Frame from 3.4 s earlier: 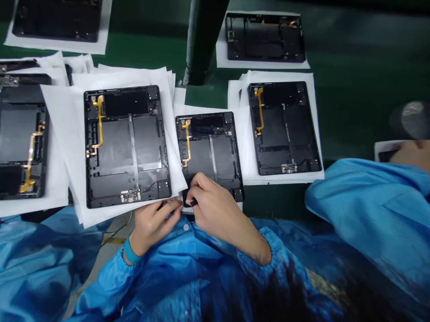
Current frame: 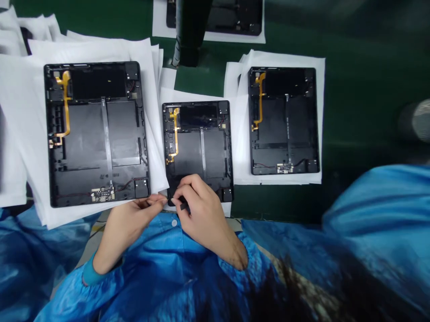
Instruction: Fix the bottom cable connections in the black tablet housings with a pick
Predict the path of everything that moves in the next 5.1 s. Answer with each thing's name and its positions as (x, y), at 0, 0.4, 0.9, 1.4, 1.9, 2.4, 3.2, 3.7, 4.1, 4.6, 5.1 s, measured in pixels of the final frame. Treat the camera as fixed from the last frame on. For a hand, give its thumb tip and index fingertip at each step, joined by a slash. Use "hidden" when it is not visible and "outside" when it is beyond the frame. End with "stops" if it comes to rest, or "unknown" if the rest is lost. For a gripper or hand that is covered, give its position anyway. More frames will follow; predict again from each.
black plastic pick: (183, 206) (183, 206) (183, 207) (228, 232) (194, 212) (189, 212) (212, 222) (212, 229) (215, 227) (211, 229) (211, 224)
left hand: (164, 199)/(163, 205) (166, 200)/(164, 203) (167, 199)/(165, 204) (171, 198)/(166, 205) (171, 197)/(154, 213) (170, 198)/(158, 213) (178, 209)/(186, 199) (178, 208)/(185, 200) (179, 208)/(187, 199) stops
right hand: (181, 198)/(175, 200) (183, 198)/(176, 200) (183, 198)/(176, 200) (213, 219)/(197, 201) (189, 204)/(182, 195) (189, 202)/(183, 196) (198, 211)/(192, 208) (200, 211)/(190, 205) (202, 211)/(192, 205) (200, 210)/(190, 205) (200, 211)/(193, 202)

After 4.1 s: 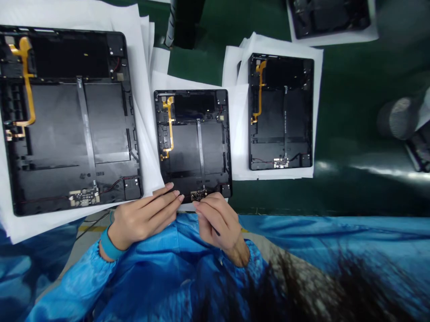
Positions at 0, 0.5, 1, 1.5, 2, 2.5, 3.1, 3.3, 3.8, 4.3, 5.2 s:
black plastic pick: (214, 228) (210, 231) (210, 225) (211, 223) (211, 223) (208, 224) (206, 221) (207, 220) (209, 221) (188, 222) (185, 218)
left hand: (174, 208)/(183, 198) (175, 209)/(182, 198) (175, 207)/(183, 196) (177, 210)/(186, 195) (178, 210)/(184, 196) (179, 209)/(185, 197) (178, 209)/(183, 197) (169, 207)/(172, 202) (161, 207)/(166, 201) (162, 214)/(162, 202) (164, 218)/(160, 204)
right hand: (199, 211)/(189, 205) (197, 209)/(187, 205) (197, 210)/(190, 201) (200, 209)/(191, 203) (199, 210)/(190, 205) (197, 210)/(188, 205) (196, 207)/(186, 204) (195, 206)/(186, 204) (196, 206)/(185, 205) (174, 212)/(165, 205) (175, 204)/(163, 203)

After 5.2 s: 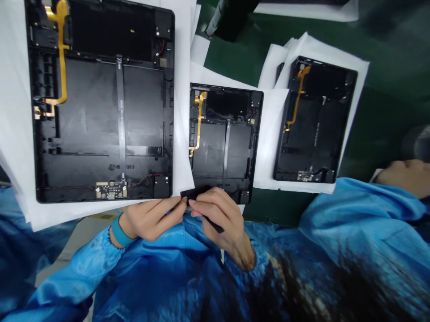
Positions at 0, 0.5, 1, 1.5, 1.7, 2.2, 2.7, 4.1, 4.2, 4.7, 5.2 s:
black plastic pick: (212, 223) (215, 218) (217, 216) (214, 217) (214, 217) (219, 216) (226, 214) (235, 221) (240, 221) (240, 218) (247, 219)
left hand: (180, 218)/(176, 202) (181, 213)/(180, 203) (182, 214)/(182, 203) (181, 215)/(181, 204) (181, 212)/(183, 204) (182, 215)/(179, 202) (180, 212)/(181, 203) (192, 214)/(200, 199) (193, 213)/(201, 199) (194, 218)/(198, 198) (193, 215)/(203, 197)
right hand: (199, 206)/(188, 205) (196, 206)/(190, 205) (198, 204)/(189, 206) (197, 206)/(188, 206) (198, 205)/(188, 206) (203, 203)/(193, 205) (210, 201)/(200, 203) (216, 203)/(209, 205) (218, 203)/(211, 205) (220, 201)/(213, 204) (225, 202)/(218, 204)

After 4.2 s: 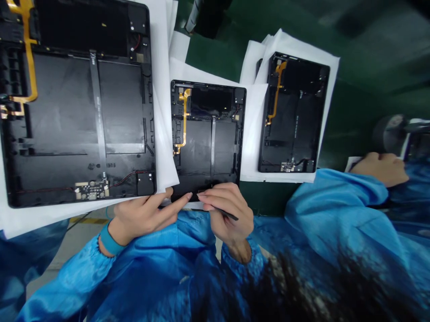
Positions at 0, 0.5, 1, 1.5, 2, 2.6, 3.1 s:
black plastic pick: (225, 213) (225, 210) (232, 210) (222, 223) (207, 230) (212, 232) (202, 237)
left hand: (181, 210)/(189, 195) (182, 214)/(186, 195) (182, 211)/(191, 193) (186, 211)/(189, 192) (186, 211)/(179, 191) (177, 203)/(185, 200) (161, 202)/(170, 202)
right hand: (204, 198)/(197, 200) (207, 196)/(199, 199) (212, 196)/(204, 198) (205, 205)/(198, 201) (198, 213)/(194, 209) (202, 209)/(198, 204) (187, 213)/(180, 213)

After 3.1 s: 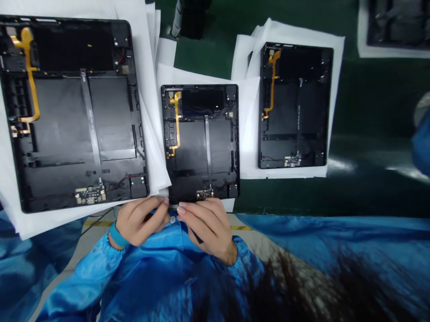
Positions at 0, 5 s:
black plastic pick: (198, 237) (176, 147)
right hand: (184, 214)/(175, 214) (163, 141)/(164, 135)

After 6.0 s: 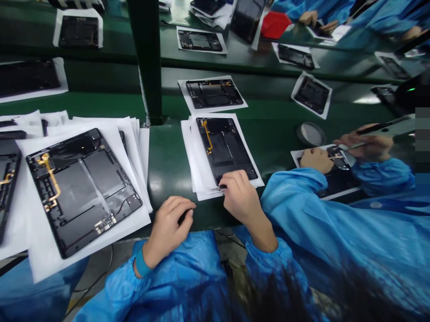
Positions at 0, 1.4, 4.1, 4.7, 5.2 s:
black plastic pick: (222, 186) (168, 230) (172, 249) stops
black tablet housing with white sheet: (226, 150) (177, 189) (180, 185) stops
left hand: (190, 205)/(196, 206) (155, 236)/(157, 231) (160, 229)/(160, 235) stops
right hand: (229, 185)/(216, 186) (170, 228)/(164, 230) (173, 239)/(163, 231) stops

